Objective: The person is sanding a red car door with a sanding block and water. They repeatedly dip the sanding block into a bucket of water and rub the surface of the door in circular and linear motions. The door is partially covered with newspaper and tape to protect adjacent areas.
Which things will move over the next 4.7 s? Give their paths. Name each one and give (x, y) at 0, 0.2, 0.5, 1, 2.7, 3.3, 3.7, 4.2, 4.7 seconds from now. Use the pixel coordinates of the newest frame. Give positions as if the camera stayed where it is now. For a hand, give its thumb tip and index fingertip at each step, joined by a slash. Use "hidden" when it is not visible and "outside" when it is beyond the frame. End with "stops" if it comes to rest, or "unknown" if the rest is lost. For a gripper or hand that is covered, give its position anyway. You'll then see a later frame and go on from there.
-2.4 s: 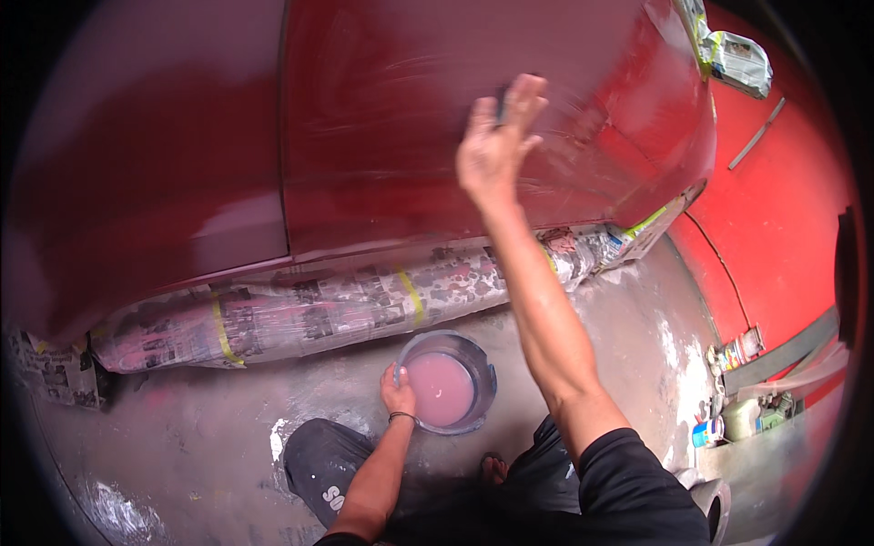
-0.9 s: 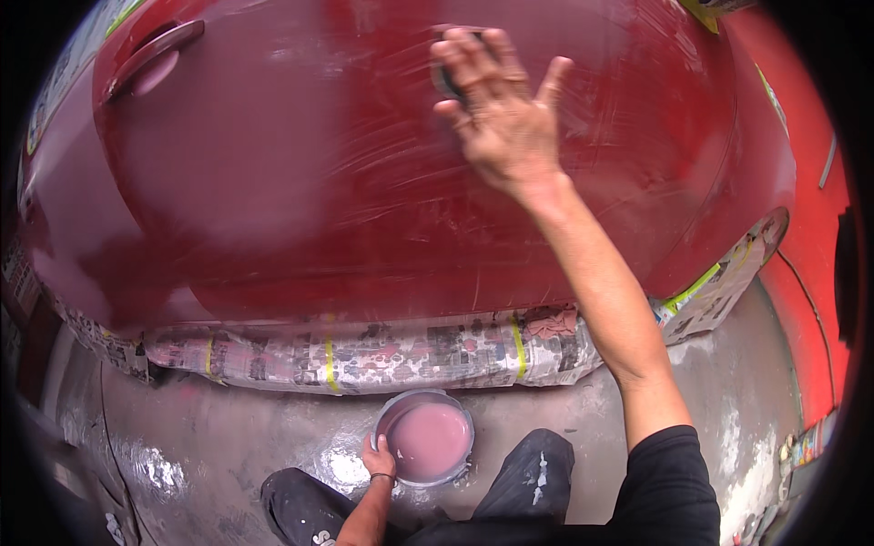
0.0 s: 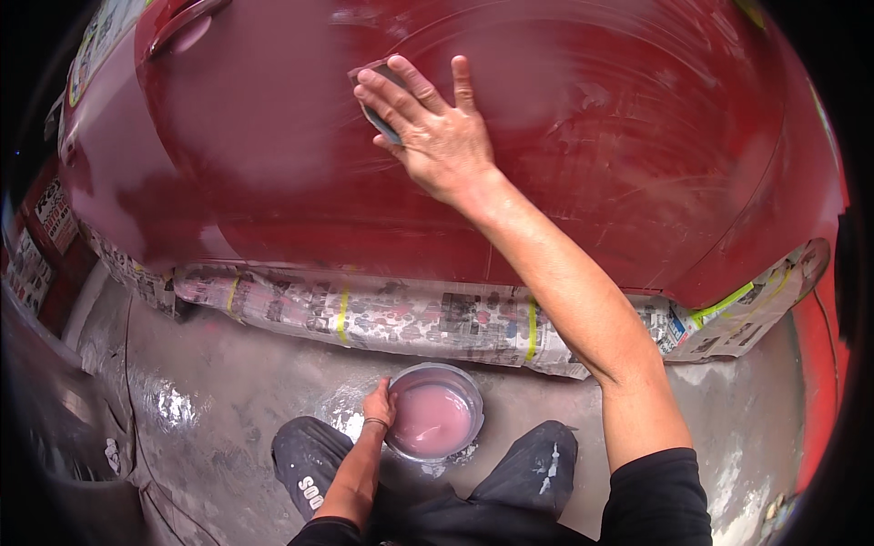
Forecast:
sandpaper-wrapped sanding block: (384, 100) (658, 129) (449, 102) (389, 179) (445, 418) (328, 286) (416, 18) outside (399, 10)
left hand: (393, 394)/(388, 379) (395, 393)/(392, 378) (409, 385)/(411, 369) (412, 386)/(414, 370) (418, 386)/(416, 366) (321, 292)/(328, 283) (440, 31)/outside (360, 4)/outside (418, 26)/outside
right hand: (392, 132)/(377, 82) (614, 117)/(647, 88) (435, 144)/(450, 89) (390, 213)/(394, 168) (446, 426)/(449, 423) (460, 408)/(453, 390) (461, 406)/(458, 388) (469, 395)/(464, 381) (474, 384)/(469, 375)

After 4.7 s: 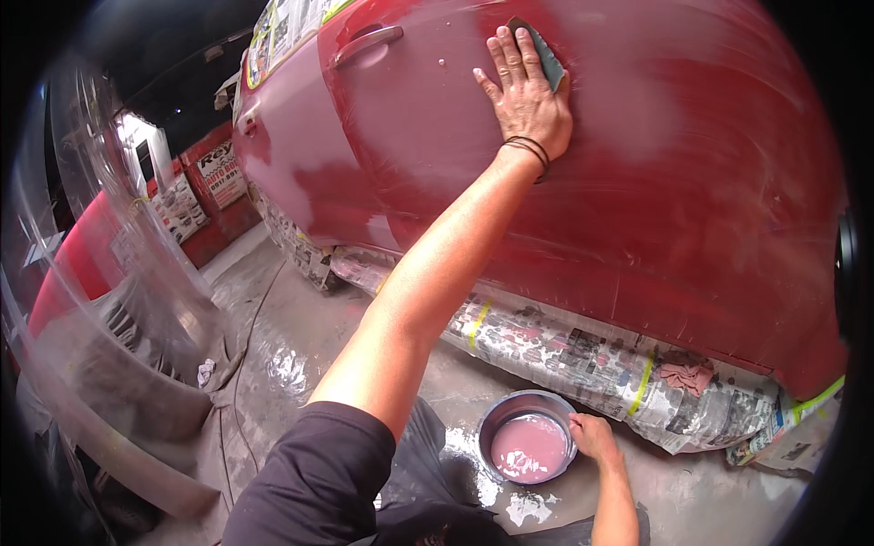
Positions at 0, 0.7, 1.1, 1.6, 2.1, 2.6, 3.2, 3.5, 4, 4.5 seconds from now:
sandpaper-wrapped sanding block: (537, 56) (422, 25) (396, 52) (356, 47) (336, 83) (381, 78) (387, 90) (478, 84) (439, 109) (533, 337)
left hand: (554, 71)/(499, 29) (461, 10)/outside (424, 58)/(383, 54) (363, 46)/(343, 40) (356, 87)/(333, 72) (397, 80)/(368, 72) (419, 86)/(380, 79) (500, 91)/(460, 60) (468, 111)/(427, 96) (534, 353)/(538, 323)
right hand: (572, 425)/(571, 416) (570, 424)/(569, 414) (566, 425)/(575, 403) (555, 436)/(573, 404) (558, 435)/(577, 403) (555, 440)/(576, 403) (556, 438)/(578, 402) (556, 440)/(581, 403) (556, 438)/(583, 401) (559, 431)/(582, 401)

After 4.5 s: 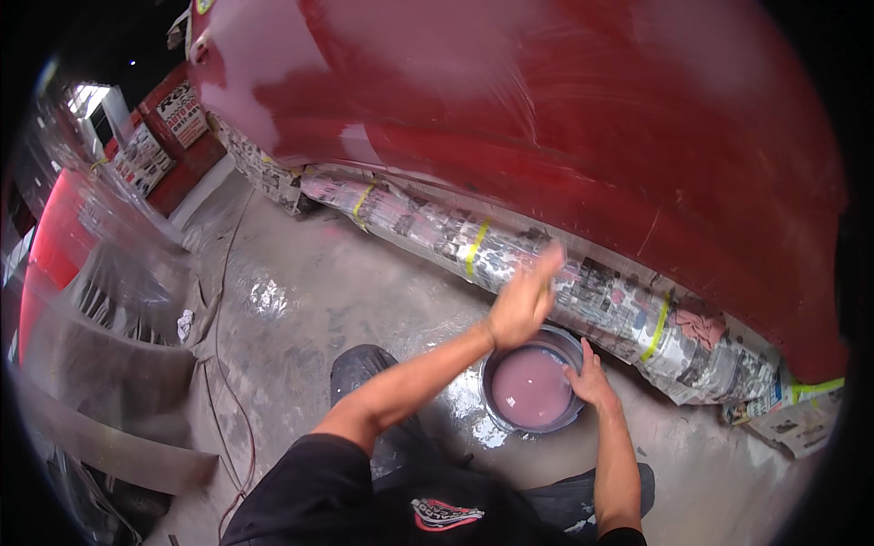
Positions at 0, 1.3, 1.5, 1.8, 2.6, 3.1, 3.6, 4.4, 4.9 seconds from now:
sandpaper-wrapped sanding block: (553, 270) (587, 334) (572, 114) (611, 38) outside (448, 0) (472, 54) outside (346, 22)
left hand: (554, 288)/(559, 253) (521, 351)/(518, 341) (523, 346)/(518, 338) (528, 350)/(523, 341) (538, 355)/(537, 345) (539, 354)/(539, 341) (538, 351)/(541, 341) stops
right hand: (567, 371)/(591, 339) (594, 329)/(593, 313) (584, 129)/(546, 73) (599, 42)/outside outside (452, 27)/outside (469, 67)/(451, 36) (363, 3)/outside (358, 45)/(335, 21)

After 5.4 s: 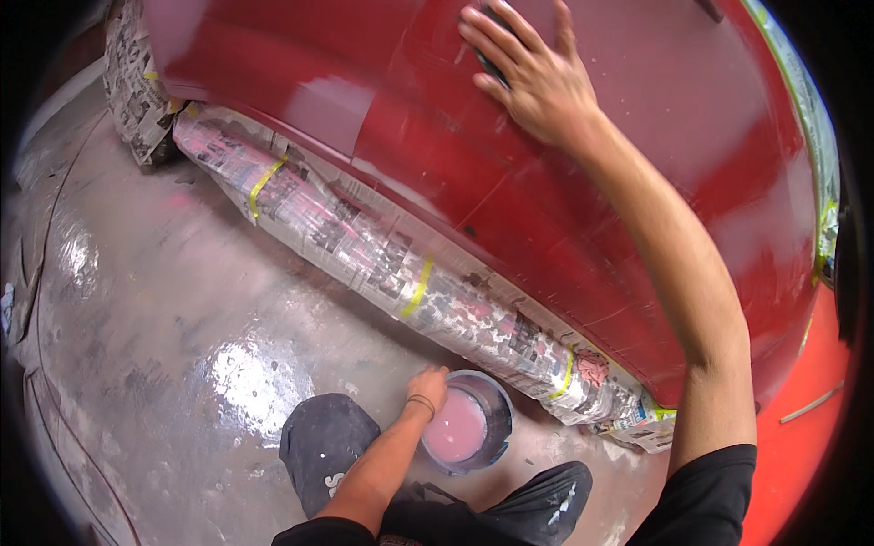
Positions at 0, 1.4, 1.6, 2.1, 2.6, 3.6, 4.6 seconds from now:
sandpaper-wrapped sanding block: (496, 45) (649, 176) (558, 27) (597, 19) (656, 51) (609, 192) (550, 140)
right hand: (487, 83)/(476, 34) (629, 193)/(627, 142) (559, 69)/(545, 20) (597, 49)/(585, 4) (652, 69)/(640, 26) (589, 197)/(591, 152) (554, 171)/(554, 120)

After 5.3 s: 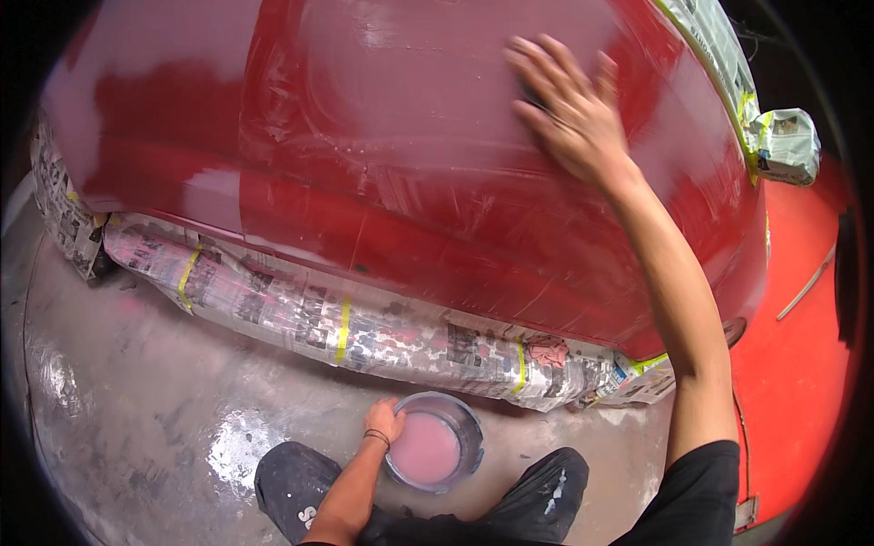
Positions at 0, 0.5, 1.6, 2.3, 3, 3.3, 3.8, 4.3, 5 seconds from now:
sandpaper-wrapped sanding block: (539, 85) (493, 9) (539, 30) (466, 397) (437, 440) (467, 432) (458, 427) (444, 419) (417, 52)
left hand: (404, 411)/(397, 406) (408, 412)/(403, 407) (410, 409)/(404, 405) (414, 411)/(409, 406) (401, 422)/(391, 403) (449, 451)/(463, 415) (450, 427)/(446, 423) (437, 411)/(445, 406) (460, 54)/(417, 11)
right hand: (524, 104)/(517, 54) (492, 31)/outside (504, 41)/outside (468, 408)/(460, 387) (442, 446)/(436, 450) (479, 413)/(458, 419) (474, 425)/(463, 422) (461, 443)/(448, 424) (459, 428)/(450, 413)

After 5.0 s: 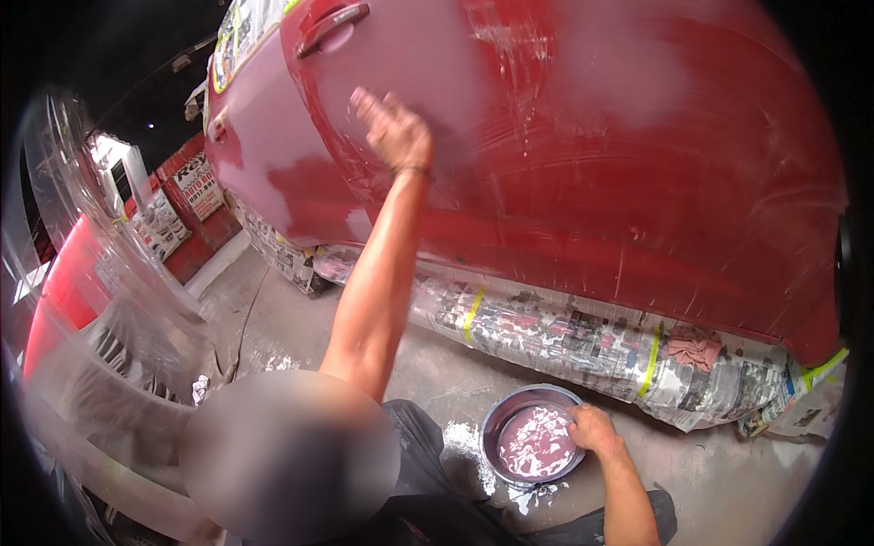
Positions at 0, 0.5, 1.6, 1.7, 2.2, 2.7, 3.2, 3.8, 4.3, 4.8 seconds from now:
sandpaper-wrapped sanding block: (374, 112) (374, 37) (354, 43) (334, 48) (411, 36) (536, 41) (475, 56) (393, 90) (344, 110) (350, 125)
left hand: (395, 94)/(360, 88) (399, 23)/(366, 16) (361, 38)/(349, 28) (348, 44)/(336, 33) (350, 44)/(341, 34) (546, 38)/outside (478, 55)/(438, 25) (400, 84)/(367, 68) (342, 95)/(319, 91) (354, 112)/(330, 110)
right hand: (570, 427)/(570, 410) (572, 423)/(569, 409) (569, 429)/(594, 390) stops

